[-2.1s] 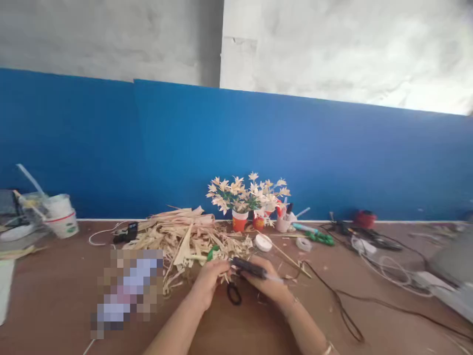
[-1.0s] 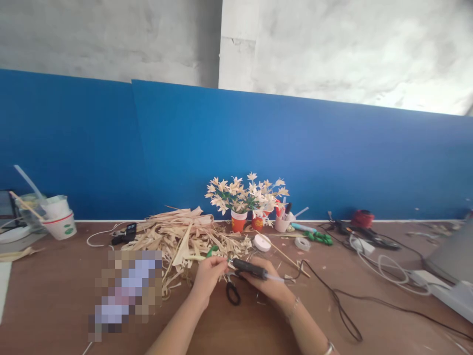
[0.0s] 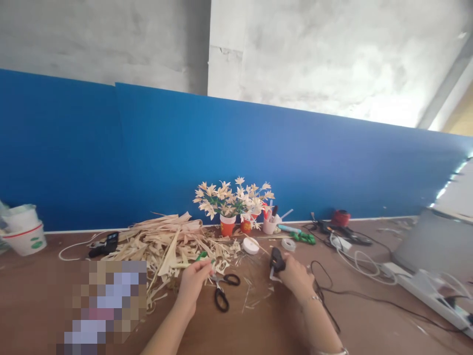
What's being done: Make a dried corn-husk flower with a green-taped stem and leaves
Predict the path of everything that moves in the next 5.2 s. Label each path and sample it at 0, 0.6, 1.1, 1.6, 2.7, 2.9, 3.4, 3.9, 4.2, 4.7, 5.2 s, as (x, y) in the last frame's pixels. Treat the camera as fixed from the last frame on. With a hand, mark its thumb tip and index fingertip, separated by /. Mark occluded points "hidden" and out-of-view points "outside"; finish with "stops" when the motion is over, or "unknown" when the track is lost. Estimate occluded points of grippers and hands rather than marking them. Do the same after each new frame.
black hot glue gun: (277, 261) (281, 270) stops
corn-husk flower on a thin stem: (211, 273) (221, 277) (223, 279) (225, 279) hidden hidden (227, 276) (221, 277) (221, 277) (215, 278) (213, 282)
left hand: (214, 263)/(214, 266) (222, 272)/(221, 273) (225, 276)/(225, 277) (224, 282)/(229, 284) (232, 283)/(239, 282) (230, 280)/(235, 282) (222, 279)/(227, 279) (219, 276)/(222, 278) (220, 276)/(221, 278) (218, 269)/(220, 274) (219, 266)/(217, 270)
right hand: (281, 271)/(284, 262) (235, 272)/(229, 270) (235, 275)/(230, 276) (234, 279)/(229, 280) (239, 283)/(239, 286) (237, 279)/(238, 286) (230, 269)/(233, 276) (229, 282)/(229, 282) (233, 270)/(231, 280) (255, 248)/(256, 264) (239, 268)/(238, 263)

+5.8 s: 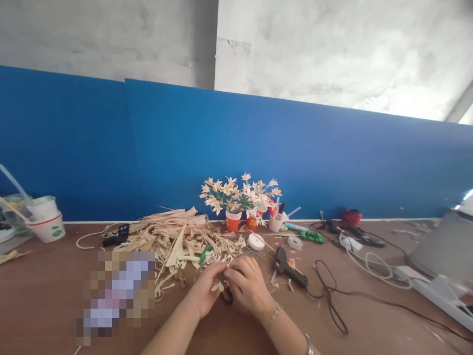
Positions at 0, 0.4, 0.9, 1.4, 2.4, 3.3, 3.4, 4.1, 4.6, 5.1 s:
corn-husk flower on a thin stem: (219, 285) (220, 286) (280, 235) (261, 237) stops
left hand: (227, 265)/(224, 265) (227, 266)/(228, 267) (221, 262)/(217, 266) (220, 254)/(218, 265) (209, 248)/(207, 256) (226, 263)/(222, 255) (233, 269)/(230, 258) (194, 248)/(199, 245) (193, 246)/(196, 252) unknown
right hand: (230, 276)/(224, 274) (230, 275)/(224, 275) (270, 239)/(271, 243) (260, 246)/(262, 245) (262, 250)/(260, 247) (260, 238)/(231, 234) (257, 240)/(227, 239) (243, 244)/(229, 247) (234, 256)/(233, 256) (241, 256)/(238, 254)

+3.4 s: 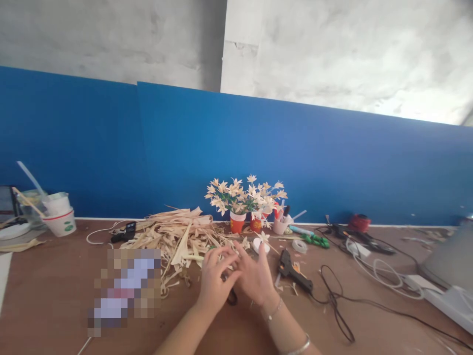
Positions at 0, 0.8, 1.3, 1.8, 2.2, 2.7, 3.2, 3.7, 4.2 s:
black-handled scissors: (232, 295) (232, 295) (232, 295) (232, 295) (232, 295) (236, 276) stops
left hand: (237, 270)/(234, 259) (199, 247)/(204, 245) (198, 246)/(201, 252) unknown
right hand: (261, 242)/(231, 240) (248, 246)/(233, 248) (238, 257)/(237, 257) (244, 258)/(242, 255) (235, 278)/(236, 273) (241, 282)/(233, 273) (244, 260)/(240, 258) (246, 259)/(241, 256) (244, 262)/(235, 251)

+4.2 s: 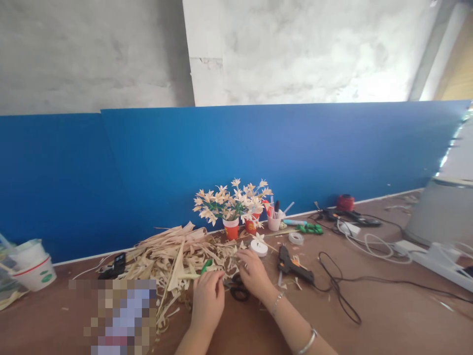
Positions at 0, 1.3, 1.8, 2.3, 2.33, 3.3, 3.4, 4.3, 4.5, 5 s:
small corn-husk blossom: hidden (217, 269) (220, 271) (196, 264) (194, 264) (205, 264) (208, 265) (220, 271) stops
left hand: (219, 281)/(226, 276) (216, 273)/(218, 269) (217, 274)/(219, 275) unknown
right hand: (245, 269)/(234, 259) (237, 283)/(218, 269) (240, 282)/(220, 272) (251, 257)/(244, 252) (252, 255)/(245, 251) (242, 265)/(239, 270) (238, 267)/(235, 272) (219, 286)/(220, 287) stops

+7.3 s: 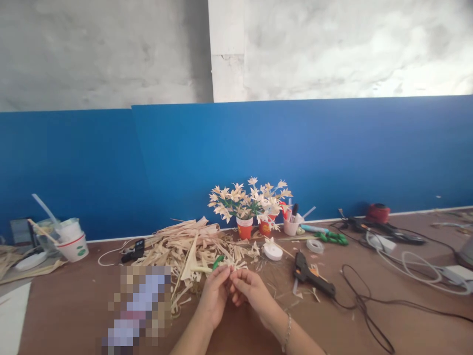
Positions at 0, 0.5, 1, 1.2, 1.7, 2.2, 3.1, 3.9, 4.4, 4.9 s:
left hand: (231, 269)/(231, 270) (225, 266)/(223, 265) (228, 266)/(226, 267) (228, 266)/(226, 269) (228, 268)/(228, 273) (229, 269)/(230, 274) (229, 270)/(229, 274) (229, 271)/(230, 274) stops

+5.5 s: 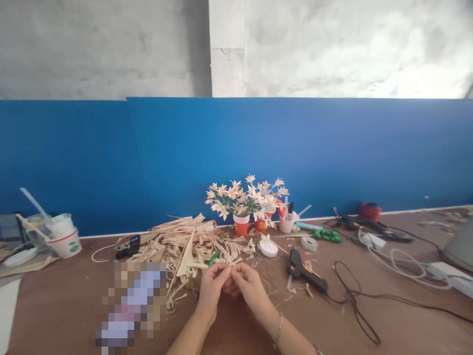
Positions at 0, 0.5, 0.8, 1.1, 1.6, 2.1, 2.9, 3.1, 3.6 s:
small corn-husk blossom: (231, 264) (232, 265) (231, 264) (227, 266) (184, 251) (213, 264) (238, 283) (209, 264) (221, 264)
left hand: (231, 268)/(230, 270) (230, 267)/(229, 270) (224, 264)/(224, 265) (216, 266)/(217, 264) (175, 252)/(174, 252) (214, 269)/(216, 266) (235, 292)/(234, 291) (214, 266)/(211, 269) (221, 273)/(218, 276)
right hand: (230, 268)/(230, 276) (226, 273)/(229, 280) (238, 272)/(237, 260) (229, 278)/(228, 280) (260, 249)/(254, 254) (258, 249)/(233, 245) (268, 244)/(241, 248) (271, 243)/(242, 245) (262, 246)/(235, 251)

